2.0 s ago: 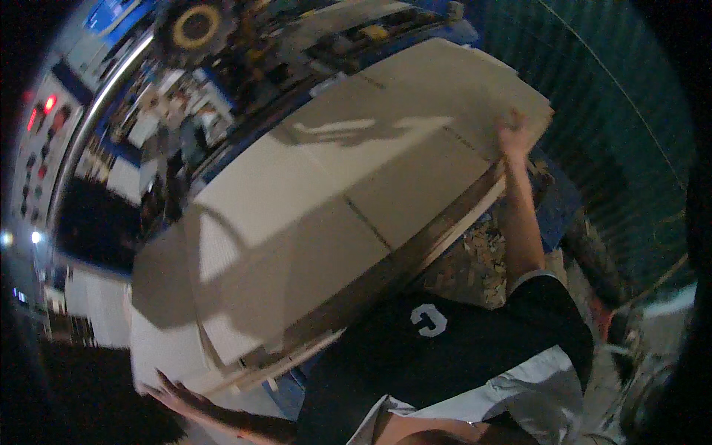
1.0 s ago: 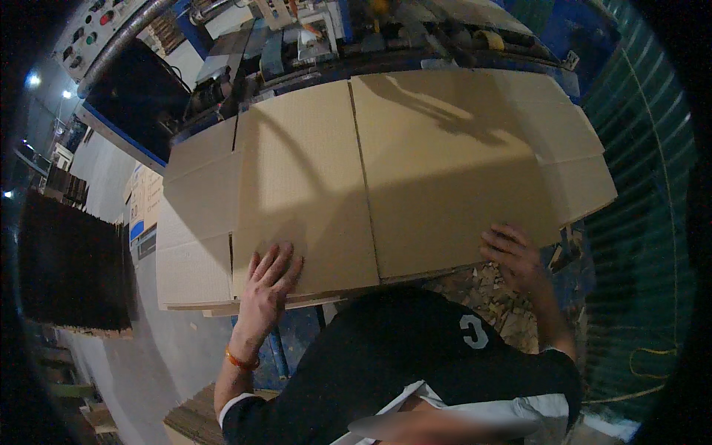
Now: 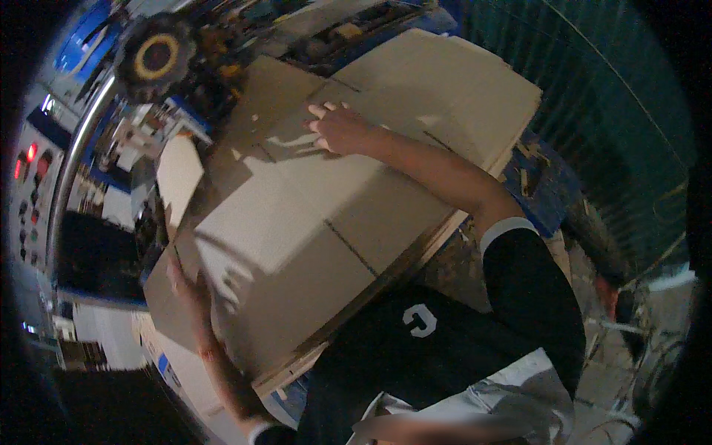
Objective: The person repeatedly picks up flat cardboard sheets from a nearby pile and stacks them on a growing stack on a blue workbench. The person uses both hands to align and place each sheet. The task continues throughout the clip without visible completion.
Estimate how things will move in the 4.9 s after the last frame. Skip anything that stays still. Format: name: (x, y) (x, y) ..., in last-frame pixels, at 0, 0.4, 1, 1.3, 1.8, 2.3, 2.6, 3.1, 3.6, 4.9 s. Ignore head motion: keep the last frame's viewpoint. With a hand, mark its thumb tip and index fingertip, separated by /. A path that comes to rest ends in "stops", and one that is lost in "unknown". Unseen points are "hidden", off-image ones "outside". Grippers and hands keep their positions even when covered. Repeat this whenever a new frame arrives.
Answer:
slotted brown cardboard sheet: (328, 200) (324, 193) (283, 213) (296, 257) (301, 233) (253, 173) (235, 144) hidden hidden hidden
slotted brown cardboard sheet: hidden hidden hidden hidden (191, 351) (191, 351) (191, 351) (325, 196) (329, 191) (288, 237)
left hand: (198, 272)/(173, 255) (226, 388)/(204, 390) (154, 386)/(132, 396) (219, 415)/(209, 416) (267, 366)/(260, 341) (218, 291)/(205, 267) (193, 268)/(168, 254) (231, 343)/(209, 345) (228, 365)/(212, 366) (257, 355)/(250, 332)
right hand: (325, 143)/(314, 122) (485, 115)/(517, 117) (518, 85)/(520, 75) (524, 175)/(531, 156) (425, 253)/(404, 250) (360, 160)/(344, 151) (338, 137)/(334, 114) (506, 165)/(496, 156) (486, 132)/(511, 131) (442, 211)/(418, 206)

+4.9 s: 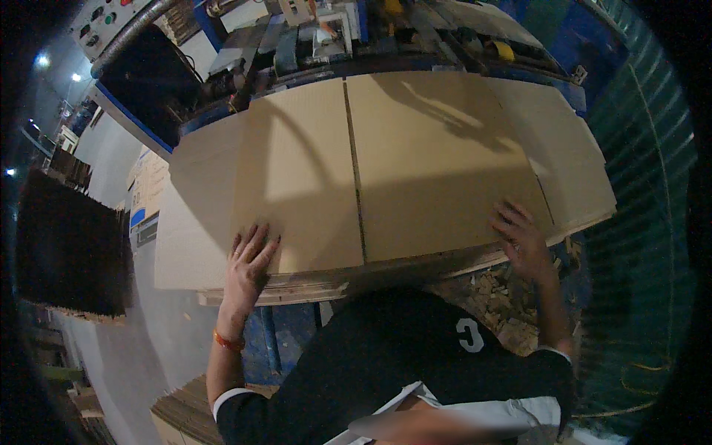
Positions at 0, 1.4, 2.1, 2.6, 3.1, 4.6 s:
slotted brown cardboard sheet: (200, 206) (292, 183) (372, 196) (368, 157) (360, 73) hidden
slotted brown cardboard sheet: hidden hidden (192, 205) (192, 205) (192, 205) (385, 187)
left hand: (264, 261)/(277, 234) (144, 223)/(104, 239) (254, 274)/(256, 251) (281, 247)/(288, 214) (275, 125)/(264, 98) (271, 280)/(280, 255)
right hand: (505, 240)/(493, 222) (581, 186)/(595, 183) (507, 274)/(507, 262) (492, 234)/(488, 203) (454, 118)/(455, 101) (487, 265)/(477, 261)

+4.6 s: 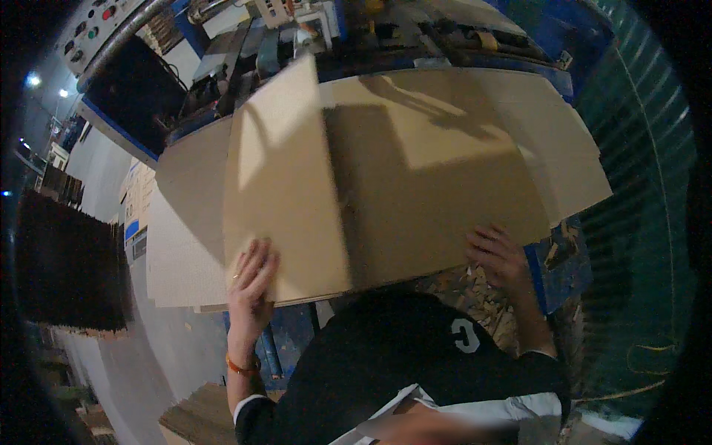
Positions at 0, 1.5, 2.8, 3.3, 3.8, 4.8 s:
slotted brown cardboard sheet: (373, 184) (340, 77) hidden hidden hidden hidden
slotted brown cardboard sheet: (189, 217) (189, 217) (344, 192) (357, 182) (350, 113) hidden
slotted brown cardboard sheet: hidden hidden hidden (181, 226) (181, 226) (406, 152)
left hand: (265, 283)/(273, 258) (287, 151)/(244, 128) (170, 283)/(163, 275) (279, 278)/(295, 250) (264, 184)/(271, 150) (162, 270)/(151, 275)
right hand: (481, 256)/(471, 252) (427, 107)/(426, 83) (580, 220)/(596, 203) (503, 252)/(486, 241) (469, 163)/(468, 130) (558, 181)/(576, 188)

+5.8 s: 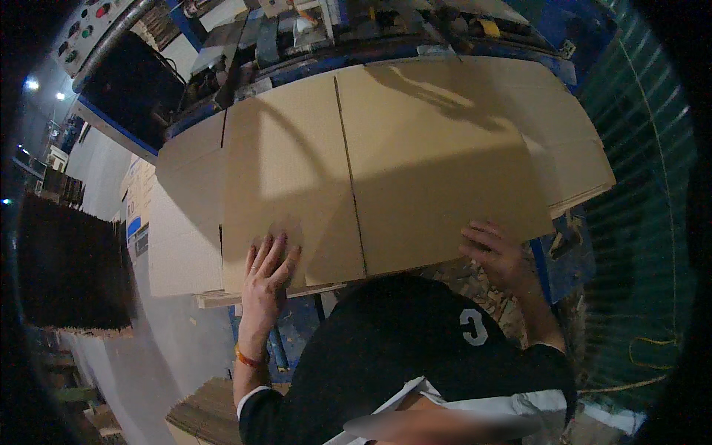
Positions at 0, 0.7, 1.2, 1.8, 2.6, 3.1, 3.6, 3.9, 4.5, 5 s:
slotted brown cardboard sheet: (373, 172) (346, 79) (354, 21) hidden hidden hidden hidden hidden hidden hidden
slotted brown cardboard sheet: (189, 211) (189, 211) (189, 211) (380, 152) (360, 203) (369, 160) (350, 83) (348, 86) (342, 73) (304, 19)
slotted brown cardboard sheet: hidden hidden hidden hidden (382, 200) (382, 200) (382, 200) (382, 200) (353, 189) (359, 164)
left hand: (280, 271)/(295, 246) (269, 147)/(266, 116) (168, 265)/(146, 259) (135, 258)/(136, 252) (221, 288)/(204, 266) (283, 257)/(293, 224) (271, 133)/(261, 100) (204, 217)/(183, 191) (190, 298)/(175, 302) (169, 297)/(155, 300)
right hand: (475, 257)/(467, 248) (443, 128)/(436, 94) (571, 161)/(593, 164) (597, 159)/(603, 160) (526, 240)/(527, 219) (472, 237)/(464, 201) (427, 118)/(425, 88) (534, 133)/(542, 112) (428, 107)/(441, 72) (601, 183)/(605, 186)

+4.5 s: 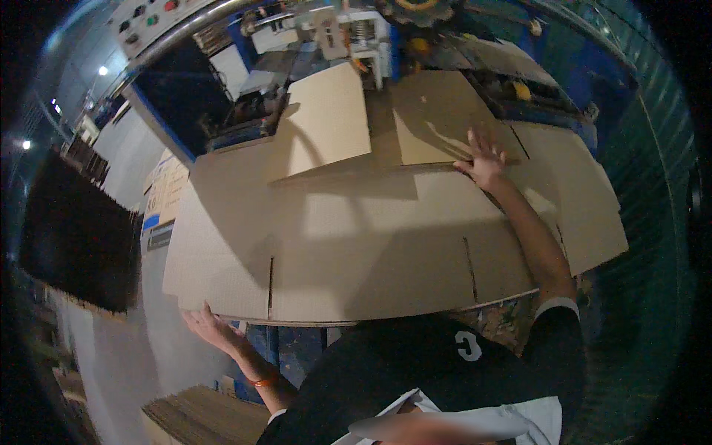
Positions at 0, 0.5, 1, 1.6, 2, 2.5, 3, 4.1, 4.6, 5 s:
slotted brown cardboard sheet: (384, 122) (358, 65) hidden hidden hidden hidden hidden hidden hidden hidden
slotted brown cardboard sheet: (378, 234) (385, 211) (398, 221) (395, 213) (385, 141) (386, 94) hidden hidden hidden hidden
slotted brown cardboard sheet: hidden hidden hidden (224, 212) (224, 212) (224, 212) (352, 213) (290, 157) (451, 239) (436, 232)
left hand: (202, 303)/(184, 303) (182, 297)/(166, 296) (192, 283)/(189, 276) (316, 295)/(333, 271) (321, 193)/(326, 159) (308, 186)/(296, 150) (367, 305)/(358, 267) (228, 279)/(229, 230) (161, 280)/(170, 269) (185, 286)/(183, 277)
right hand: (457, 166)/(473, 133) (609, 245)/(614, 248) (608, 263)/(624, 253) (480, 303)/(474, 279) (468, 198)/(468, 164) (462, 173)/(461, 153) (418, 121)/(424, 111) (634, 208)/(653, 206) (598, 313)/(594, 305) (598, 285)/(605, 274)

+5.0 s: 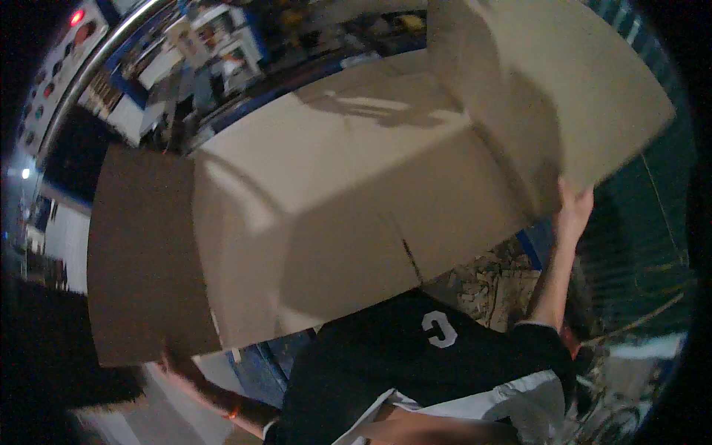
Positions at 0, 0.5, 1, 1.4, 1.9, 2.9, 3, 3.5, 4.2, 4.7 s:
slotted brown cardboard sheet: (339, 200) (312, 200) (297, 178) (274, 120) (283, 46) hidden hidden hidden hidden hidden
slotted brown cardboard sheet: (158, 267) (158, 267) (158, 267) (158, 267) (158, 267) (303, 198) (303, 209) (315, 195) (279, 92) (273, 48)
slotted brown cardboard sheet: hidden hidden hidden hidden hidden hidden hidden (159, 273) (159, 273) (344, 161)
left hand: (165, 344)/(160, 337) (272, 313)/(279, 285) (256, 290)/(262, 259) (218, 209)/(221, 179) (164, 254)/(136, 247) (135, 321)/(129, 315) (165, 340)/(159, 334) (264, 305)/(266, 277) (214, 176)/(197, 150) (173, 325)/(158, 332)
right hand: (558, 184)/(561, 171) (452, 254)/(433, 242) (435, 211)/(413, 207) (374, 149)/(358, 128) (414, 119)/(418, 90) (558, 113)/(563, 101) (565, 152)/(573, 133) (442, 250)/(426, 234) (347, 125)/(343, 98) (516, 138)/(539, 149)

